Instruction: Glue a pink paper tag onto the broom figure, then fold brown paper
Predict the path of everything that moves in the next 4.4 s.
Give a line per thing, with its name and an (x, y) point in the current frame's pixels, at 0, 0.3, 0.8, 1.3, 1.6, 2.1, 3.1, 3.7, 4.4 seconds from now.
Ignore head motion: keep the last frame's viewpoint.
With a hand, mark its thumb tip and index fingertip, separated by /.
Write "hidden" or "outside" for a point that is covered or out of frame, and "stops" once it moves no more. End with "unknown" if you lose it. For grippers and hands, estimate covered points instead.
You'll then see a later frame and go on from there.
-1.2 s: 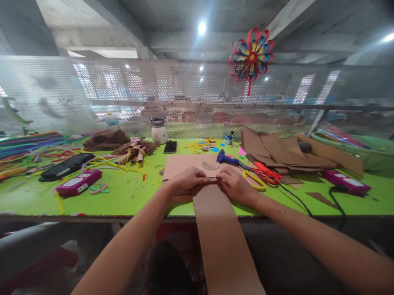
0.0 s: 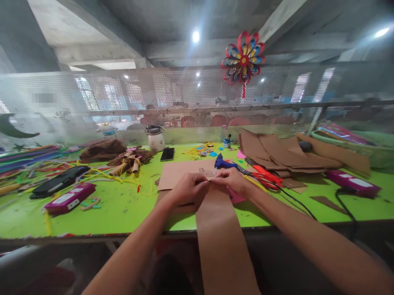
long brown paper strip: (222, 238) (225, 237) (225, 233) (223, 234) (221, 234) (225, 233) (195, 230) (203, 243) (212, 253)
left hand: (207, 183)/(207, 188) (208, 183)/(207, 189) (206, 181)/(205, 187) (204, 180)/(204, 186) (201, 179)/(199, 187) (201, 178)/(200, 185) (196, 176)/(198, 176) (196, 185)/(197, 190) (201, 189)/(200, 191)
right hand: (212, 181)/(212, 182) (211, 182)/(212, 183) (214, 178)/(215, 180) (215, 177)/(213, 178) (216, 175)/(216, 176) (219, 172)/(220, 175) (204, 182)/(206, 183) (206, 186)/(206, 188) (209, 189)/(207, 190)

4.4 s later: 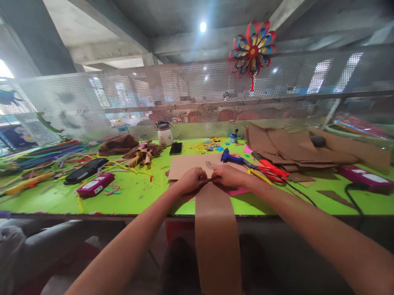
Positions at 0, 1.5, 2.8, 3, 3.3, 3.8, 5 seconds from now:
long brown paper strip: (217, 236) (219, 231) (224, 220) (225, 220) (226, 222) (226, 222) (223, 218)
left hand: (207, 181)/(207, 182) (199, 178)/(205, 178) (206, 177)/(203, 185) (208, 177)/(207, 185) (210, 179)/(210, 186) (211, 181)/(206, 187) (206, 179)/(205, 183)

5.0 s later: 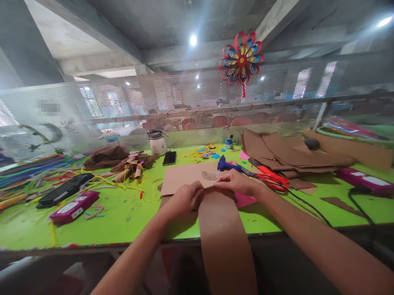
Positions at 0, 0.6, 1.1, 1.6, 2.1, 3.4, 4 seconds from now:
long brown paper strip: (224, 240) (215, 241) (211, 238) (218, 242) (219, 242) (217, 268) (216, 266)
left hand: (203, 193)/(202, 197) (199, 190)/(199, 194) (196, 185)/(194, 190) (204, 193)/(203, 196) (204, 188)/(207, 191) (199, 198)/(202, 198) (197, 200)/(200, 201)
right hand: (216, 186)/(218, 191) (218, 188)/(219, 195) (218, 183)/(222, 188) (220, 201)/(206, 192) (213, 190)/(210, 197) (214, 196)/(213, 198) (222, 197)/(221, 199)

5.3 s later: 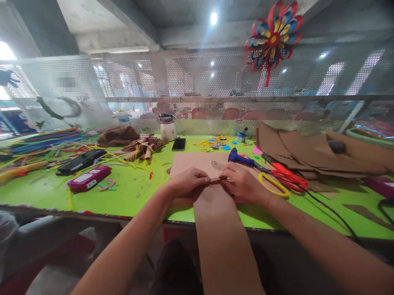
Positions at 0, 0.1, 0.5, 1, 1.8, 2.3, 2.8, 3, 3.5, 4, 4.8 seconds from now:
long brown paper strip: (222, 235) (223, 234) (225, 232) (231, 234) (232, 231) (229, 229) (229, 226) (234, 224) (232, 223) (231, 215) (232, 215)
left hand: (212, 181)/(203, 188) (212, 180)/(205, 188) (216, 180)/(210, 188) (216, 183)/(212, 190) (216, 180)/(212, 188) (217, 180)/(214, 187) (217, 179)/(220, 183) (214, 181)/(212, 187) (216, 182)/(210, 190) (211, 183)/(206, 190) (214, 177)/(211, 185)
right hand: (224, 180)/(222, 181) (223, 180)/(220, 176) (220, 175)/(228, 183) (222, 176)/(229, 182) (223, 175)/(226, 178) (221, 179)/(220, 180) (222, 178)/(223, 180) (223, 175)/(226, 179) (225, 179)/(228, 184) (229, 174)/(235, 182) (234, 165)/(236, 174)

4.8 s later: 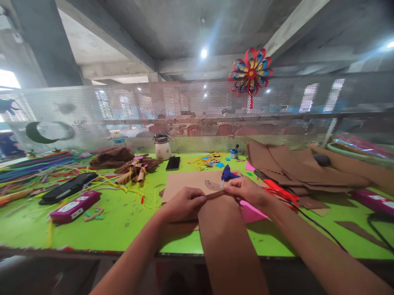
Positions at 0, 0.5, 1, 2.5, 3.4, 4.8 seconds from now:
long brown paper strip: (227, 243) (249, 242) (242, 247) (218, 281) (217, 280) (213, 263)
left hand: (207, 201)/(205, 208) (222, 204)/(220, 208) (226, 215)/(230, 220) (209, 206)/(206, 207) (198, 209)/(203, 210) (210, 198)/(210, 204)

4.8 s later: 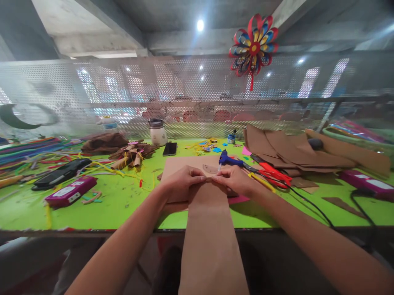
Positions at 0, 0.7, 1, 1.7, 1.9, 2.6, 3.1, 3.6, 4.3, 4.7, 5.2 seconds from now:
long brown paper strip: (210, 236) (213, 232) (220, 234) (220, 234) (216, 234) (213, 235) (214, 237) (213, 239) (213, 240) (212, 236) (210, 234)
left hand: (206, 179)/(207, 185) (206, 178)/(207, 183) (199, 181)/(198, 187) (198, 183)/(196, 188) (198, 184)/(197, 189) (207, 185)/(206, 191) stops
right hand: (213, 179)/(217, 186) (215, 174)/(219, 184) (215, 174)/(225, 183) (216, 179)/(221, 186) (217, 178)/(224, 186) (212, 185)/(212, 188) (213, 185)/(217, 190) (212, 185)/(217, 191) (212, 186)/(218, 191) (211, 185)/(215, 189) (211, 186)/(215, 189)

